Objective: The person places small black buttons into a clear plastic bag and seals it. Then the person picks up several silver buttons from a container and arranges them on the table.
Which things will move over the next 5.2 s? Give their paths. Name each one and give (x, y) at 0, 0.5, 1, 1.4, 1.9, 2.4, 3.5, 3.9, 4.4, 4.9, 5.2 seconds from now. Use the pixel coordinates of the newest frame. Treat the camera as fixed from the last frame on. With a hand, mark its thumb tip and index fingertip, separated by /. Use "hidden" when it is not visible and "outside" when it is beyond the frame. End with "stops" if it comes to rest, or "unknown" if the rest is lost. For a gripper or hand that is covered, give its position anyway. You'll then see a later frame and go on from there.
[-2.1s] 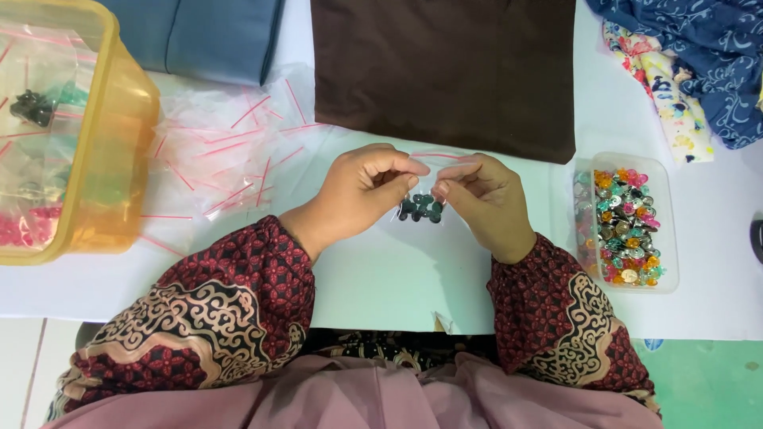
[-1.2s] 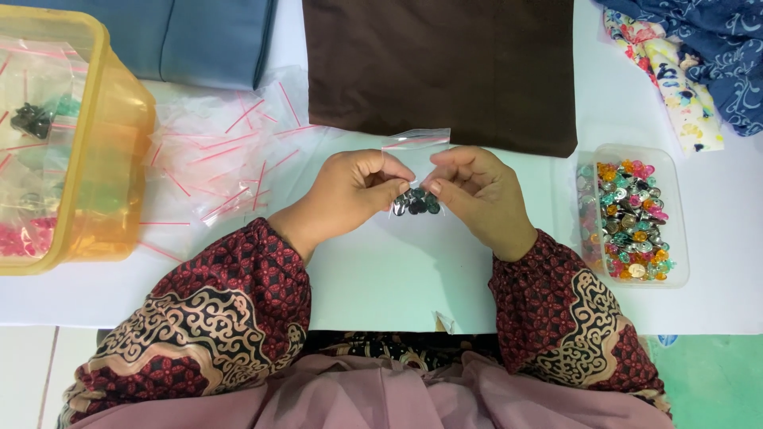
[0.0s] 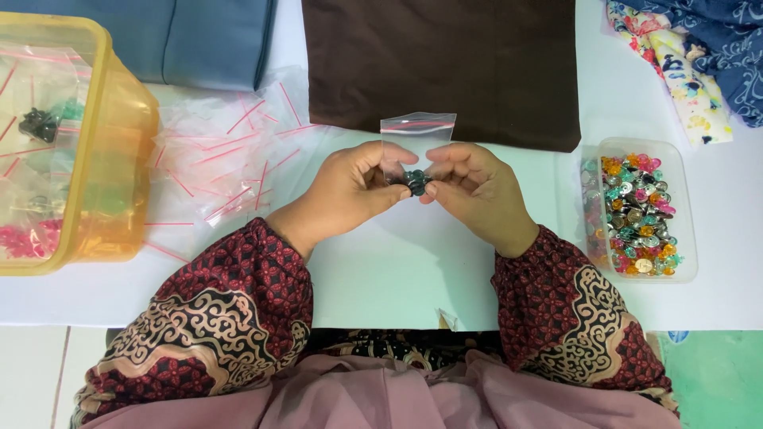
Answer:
clear zip bag of black buttons: (416, 162) (416, 163) (417, 159) (418, 159) (416, 165) (415, 180) (419, 193) stops
left hand: (404, 193)/(413, 162) (401, 194)/(413, 168) (399, 193)/(413, 158) (399, 187)/(411, 158) (401, 179)/(413, 163) (390, 171)/(408, 161) (384, 177)/(415, 167) (386, 177)/(414, 167) (401, 174)/(416, 164) (399, 177)/(412, 166) (401, 171)/(409, 161)
right hand: (425, 188)/(427, 158) (423, 191)/(428, 164) (420, 198)/(428, 153) (418, 197)/(425, 156) (423, 190)/(421, 166) (430, 181)/(424, 175) (434, 185)/(435, 175) (433, 183)/(434, 166) (433, 190)/(432, 175) stops

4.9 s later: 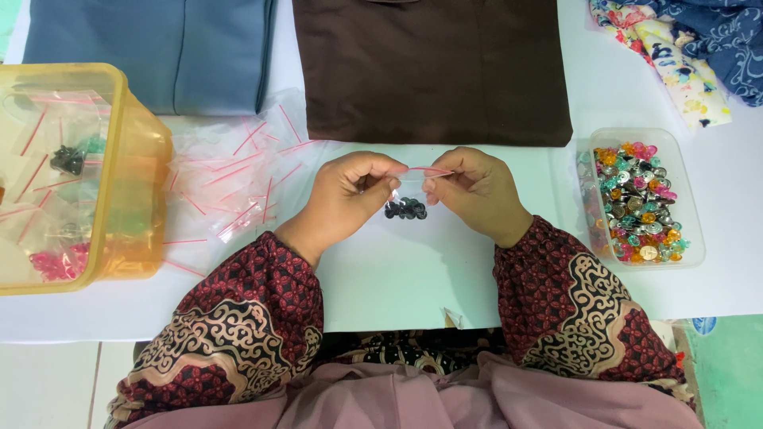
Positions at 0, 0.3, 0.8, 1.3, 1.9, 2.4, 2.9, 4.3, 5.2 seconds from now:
left hand: (393, 183)/(403, 172) (393, 177)/(399, 167) (396, 180)/(402, 164) (392, 172)/(400, 169) (388, 173)/(395, 175) (391, 174)/(397, 177) (405, 184)/(412, 187) (397, 186)/(404, 179) (389, 176)/(399, 168)
right hand: (430, 184)/(428, 177) (427, 185)/(428, 182) (429, 179)/(428, 177) (438, 172)/(434, 172) (434, 172)/(431, 177) (415, 189)/(419, 166) (414, 190)/(414, 187) (420, 192)/(422, 180) (428, 182)/(423, 174)

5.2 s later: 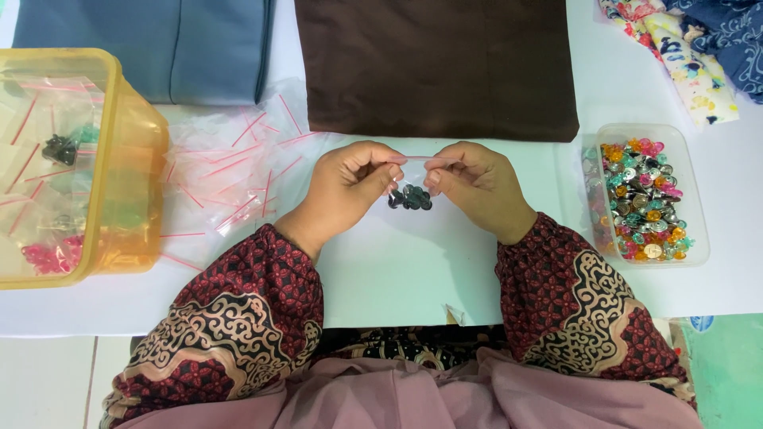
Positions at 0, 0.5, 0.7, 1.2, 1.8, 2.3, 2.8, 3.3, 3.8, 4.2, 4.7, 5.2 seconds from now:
clear zip bag of black buttons: (411, 186) (414, 187) (417, 182) (403, 165) (415, 167) (415, 174) (410, 177) (406, 182) (404, 183) (404, 177) (406, 182) (417, 193)
left hand: (392, 169)/(402, 160) (389, 167)/(406, 162) (386, 168)/(406, 162) (376, 155)/(394, 144) (402, 182)/(398, 135) (410, 182)/(405, 173) (411, 185)/(404, 173) (412, 187)/(408, 175) (408, 183)/(406, 176) (405, 180)/(405, 160) (407, 198)/(410, 166) (408, 207)/(414, 153)
right hand: (432, 175)/(427, 167) (444, 169)/(435, 165) (450, 161)/(440, 154) (406, 187)/(412, 164) (431, 169)/(425, 163) (414, 194)/(416, 164) (409, 197)/(415, 169) (416, 192)/(416, 183) (412, 192)/(414, 184) (413, 191)/(421, 187) (414, 184)/(414, 180) (424, 189)/(427, 177)

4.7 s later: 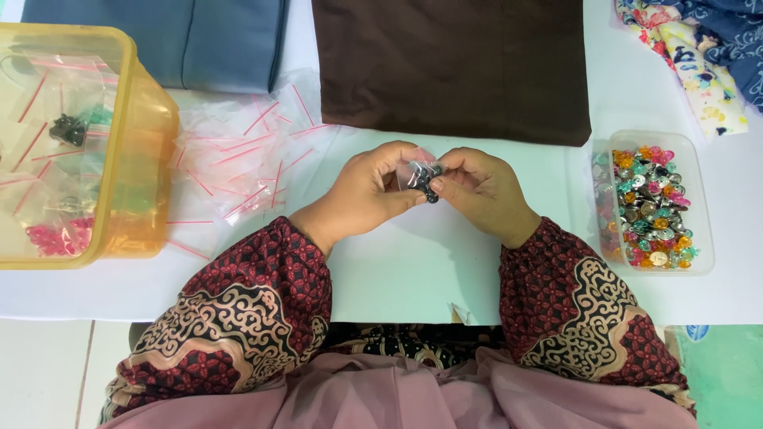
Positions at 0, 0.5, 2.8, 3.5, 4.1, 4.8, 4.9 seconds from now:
clear zip bag of black buttons: (421, 179) (431, 191) (52, 108) hidden hidden hidden hidden
left hand: (422, 195)/(428, 163) (422, 203)/(431, 149) outside (528, 341)/(537, 292) (574, 292)/(587, 284) (560, 286)/(574, 278) (558, 282)/(570, 273)

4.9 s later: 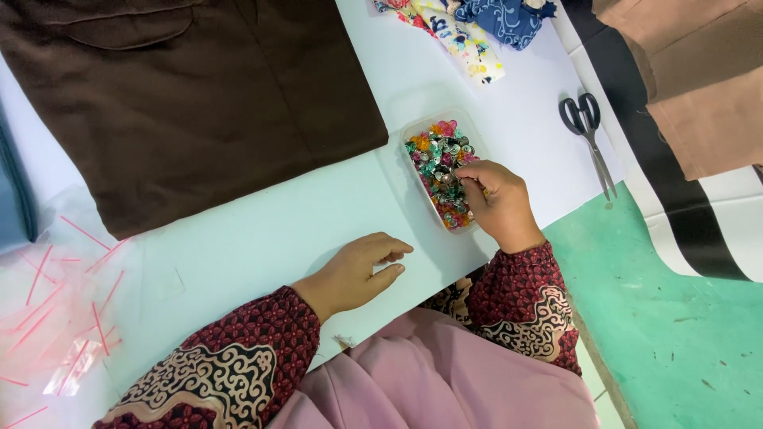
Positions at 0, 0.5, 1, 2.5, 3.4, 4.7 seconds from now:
dark metallic button: (457, 174) (403, 209) (277, 270) hidden hidden (288, 272)
silver button: hidden hidden hidden hidden (469, 173) (295, 263)
left hand: (401, 267)/(409, 252) (359, 226)/(366, 214) (239, 246)/(251, 238) (416, 232)/(411, 223) (450, 173)/(443, 177) (263, 267)/(269, 268)
right hand: (465, 179)/(455, 172) (406, 206)/(397, 202) (281, 260)/(265, 267) (453, 179)/(456, 164) (476, 175)/(473, 169) (302, 252)/(297, 257)

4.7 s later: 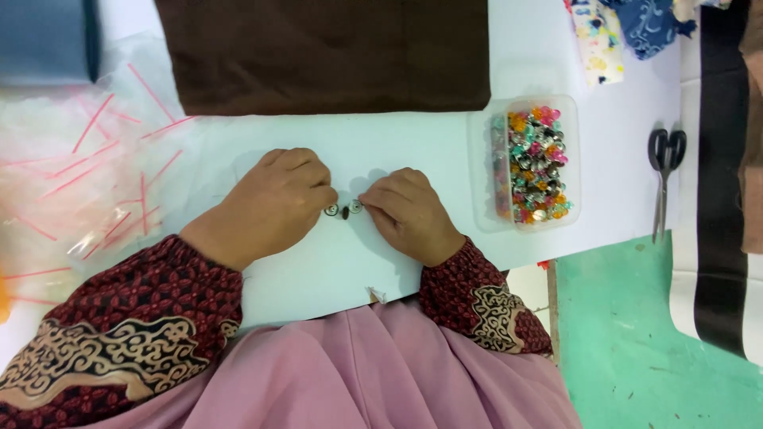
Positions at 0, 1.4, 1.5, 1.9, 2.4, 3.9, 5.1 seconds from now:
silver button: hidden hidden hidden (547, 164) (427, 177) (340, 197) (372, 193)
silver button: hidden hidden hidden (552, 161) (469, 191) (351, 190) (376, 194)
left hand: (318, 198)/(322, 201) (519, 162)/(533, 149) (518, 161)/(533, 146) (539, 167)/(544, 161) (419, 181)/(420, 172) (323, 195)/(320, 201) (515, 230)/(509, 221)
right hand: (366, 197)/(361, 201) (529, 167)/(532, 155) (537, 163)/(539, 153) (558, 167)/(565, 159) (476, 191)/(472, 186) (365, 193)/(351, 198) (555, 191)/(550, 184)

